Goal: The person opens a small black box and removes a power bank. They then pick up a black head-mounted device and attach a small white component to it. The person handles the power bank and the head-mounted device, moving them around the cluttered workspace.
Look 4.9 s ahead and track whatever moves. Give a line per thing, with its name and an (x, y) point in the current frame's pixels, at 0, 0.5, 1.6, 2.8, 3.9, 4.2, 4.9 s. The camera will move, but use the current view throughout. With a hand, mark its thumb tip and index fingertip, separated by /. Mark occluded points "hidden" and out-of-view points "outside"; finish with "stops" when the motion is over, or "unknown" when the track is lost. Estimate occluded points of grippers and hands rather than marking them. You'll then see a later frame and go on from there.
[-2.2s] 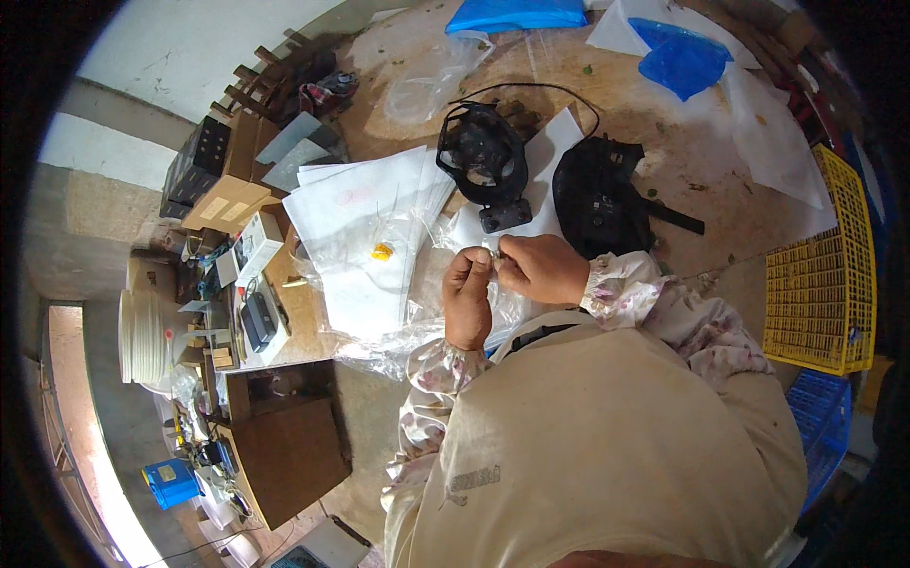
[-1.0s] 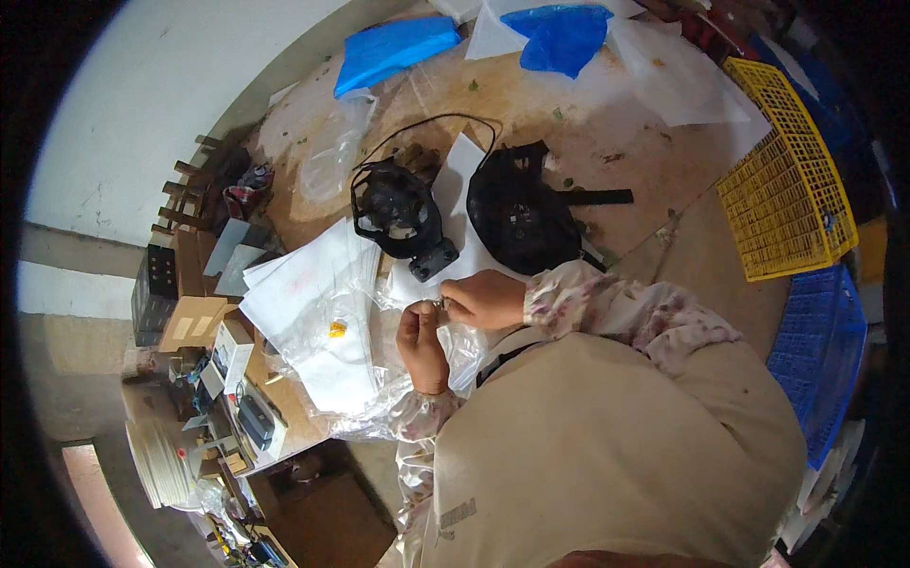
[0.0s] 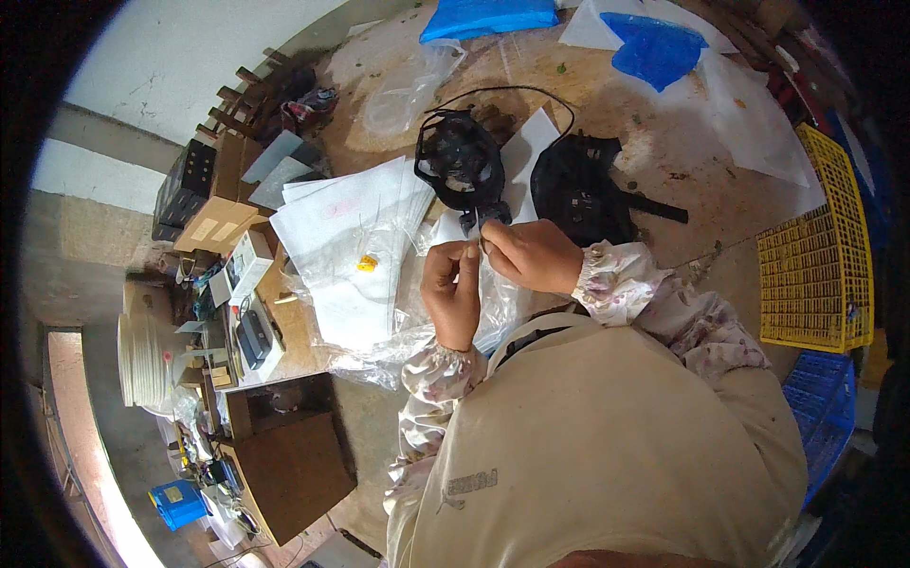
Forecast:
small black box with cables: (577, 207) (577, 207) (577, 207) (577, 207) (571, 226) (579, 179) (589, 164)
small clear plastic card case: (476, 234) (471, 227) (500, 277) (558, 236) hidden hidden hidden
tiny memory card: hidden hidden hidden hidden (550, 280) (551, 279) (569, 244)
left hand: (472, 250)/(472, 251) (443, 249)/(458, 248) (483, 271)/(493, 272) (551, 242)/(550, 241) (547, 284)/(542, 277) (545, 284)/(542, 281) (564, 251)/(561, 245)
right hand: (492, 251)/(497, 239) (499, 249)/(503, 242) (504, 279)/(508, 268) (572, 232)/(571, 238) (571, 220)/(583, 212) (576, 201)/(580, 165) (585, 187)/(579, 147)

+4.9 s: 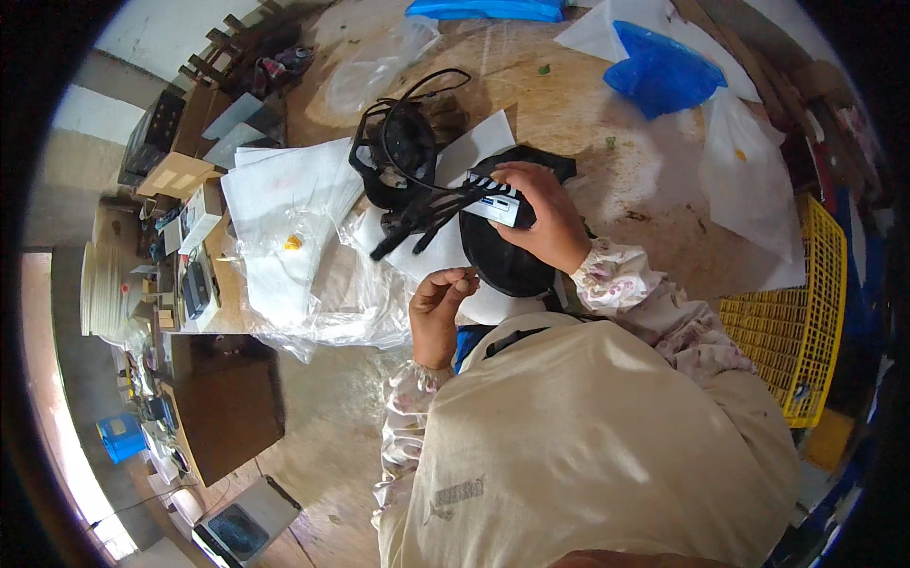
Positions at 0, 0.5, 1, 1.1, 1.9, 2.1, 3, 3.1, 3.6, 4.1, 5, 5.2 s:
small black box with cables: (499, 203) (492, 206) (486, 211) (486, 212) (477, 216) (474, 211) (458, 226) (458, 227) (457, 229) (455, 230) (467, 219) (466, 221)
tiny memory card: (471, 275) (470, 257) (468, 254) (466, 253) (460, 263) (459, 263) (457, 230) (460, 230) hidden hidden hidden hidden
left hand: (463, 283)/(462, 275) (465, 266)/(456, 263) (464, 263)/(458, 254) (463, 261)/(458, 251) (456, 271)/(453, 266) (456, 271)/(453, 266) (460, 243)/(452, 238) (460, 243)/(452, 238) (463, 247)/(454, 244) (464, 247)/(456, 243) (483, 254)/(445, 215) (491, 257)/(456, 212)
right hand: (500, 220)/(499, 177) (500, 222)/(492, 181) (497, 226)/(488, 184) (497, 229)/(487, 186) (493, 229)/(487, 184) (494, 221)/(478, 181) (489, 232)/(455, 198) (490, 233)/(455, 199) (488, 238)/(453, 205) (488, 240)/(451, 207) (480, 237)/(465, 184) (487, 232)/(468, 187)

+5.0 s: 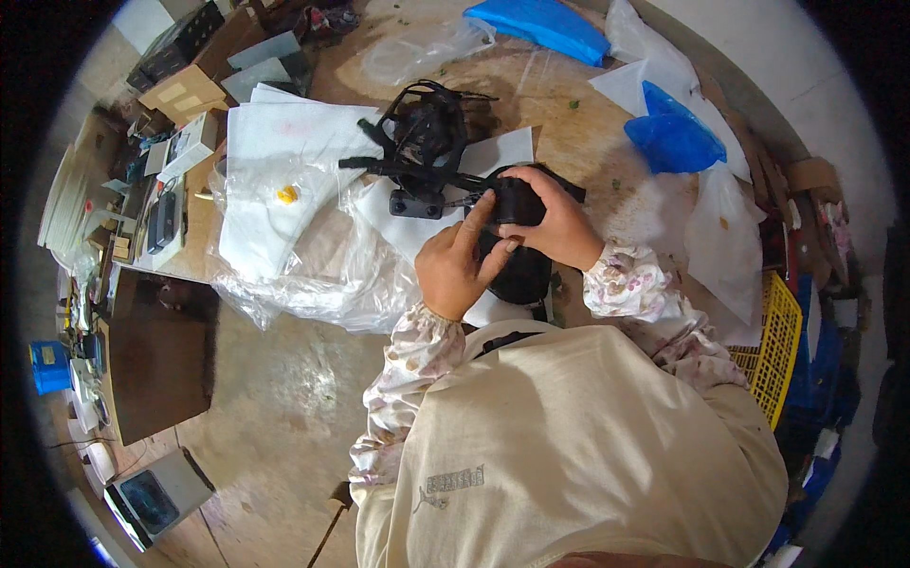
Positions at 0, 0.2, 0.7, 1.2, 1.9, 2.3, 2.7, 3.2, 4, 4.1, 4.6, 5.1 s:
small black box with cables: (512, 203) (511, 205) (509, 195) (504, 207) (505, 212) (503, 214) (518, 203) (524, 243) (533, 230) (543, 228) (575, 168) (312, 237)
black head-mounted device: (424, 143) (424, 143) (424, 143) (424, 143) (424, 143) (424, 143) (424, 143) (424, 143) (424, 143) (431, 141) (424, 111) (199, 267)
black mesh bag: (522, 250) (522, 250) (522, 250) (522, 250) (522, 250) (522, 250) (522, 250) (522, 250) (522, 250) (522, 250) (509, 144) (236, 259)
left hand: (510, 243)/(487, 196) (514, 250)/(496, 196) (470, 228)/(441, 193) (479, 209)/(478, 199) (484, 210)/(483, 207) (481, 216)/(477, 203) (487, 244)/(484, 226) (420, 309)/(422, 296) (390, 186)/(378, 183) (411, 169)/(395, 177) (409, 161)/(402, 161) (279, 288)/(277, 260)
right hand: (507, 228)/(509, 174) (514, 225)/(512, 178) (509, 217)/(514, 168) (507, 227)/(507, 178) (510, 229)/(507, 184) (509, 234)/(503, 188) (516, 224)/(526, 184) (527, 225)/(535, 225) (516, 233)/(527, 220) (525, 239)/(530, 226) (613, 164)/(565, 147) (296, 233)/(305, 189)

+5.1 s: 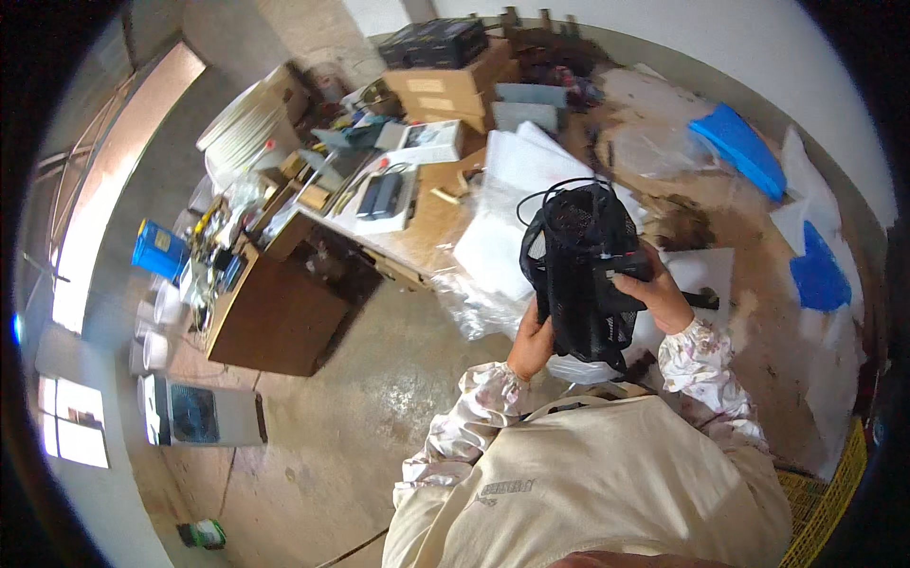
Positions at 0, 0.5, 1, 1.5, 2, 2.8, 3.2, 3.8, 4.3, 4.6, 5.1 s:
small black box with cables: (623, 283) (619, 208) hidden hidden hidden hidden hidden hidden (188, 387) (179, 402) (180, 417)
black head-mounted device: (555, 263) (523, 229) hidden hidden hidden hidden hidden hidden hidden hidden hidden
black mesh bag: (590, 273) (539, 195) hidden hidden hidden hidden hidden hidden (177, 394) (181, 410) (188, 423)
dark blue power bank: (233, 273) (233, 273) (233, 273) (233, 273) (233, 273) (244, 274) (206, 296) (185, 386) (178, 436) (171, 445) (176, 456)
left hand: (558, 309)/(557, 286) (481, 309)/(479, 261) (355, 300)/(357, 290) (270, 334)/(269, 329) (235, 320)/(224, 312) (253, 290)/(243, 280) (212, 311)/(220, 301) (190, 385)/(205, 384) (184, 439)/(195, 434) (179, 450)/(185, 443) (186, 464)/(192, 460)
right hand: (619, 274)/(622, 243) (636, 185)/(625, 174) unknown

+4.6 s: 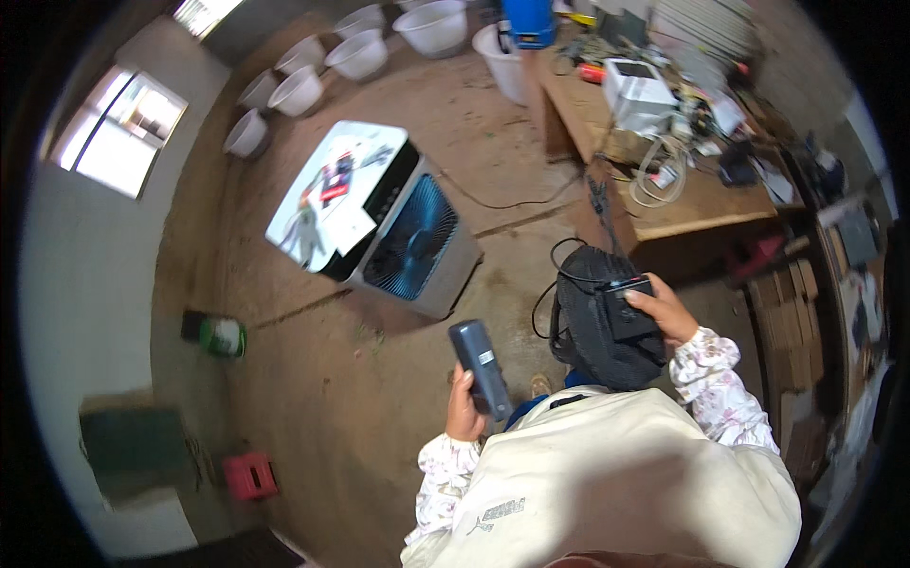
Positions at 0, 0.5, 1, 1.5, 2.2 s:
small black box with cables: (630, 308) (518, 296) (375, 405) (285, 486) (237, 538)
black mesh bag: (606, 321) (513, 311) (393, 413) (295, 492) (249, 545)
dark blue power bank: (481, 369) (452, 387) (356, 533) outside outside
left hand: (466, 371)/(478, 353) (447, 399)/(455, 386) (361, 541)/(366, 519) outside/(442, 565) outside
right hand: (630, 295)/(625, 286) (508, 298)/(513, 281) (380, 423)/(378, 386) (286, 497)/(285, 477) (238, 544)/(237, 531)

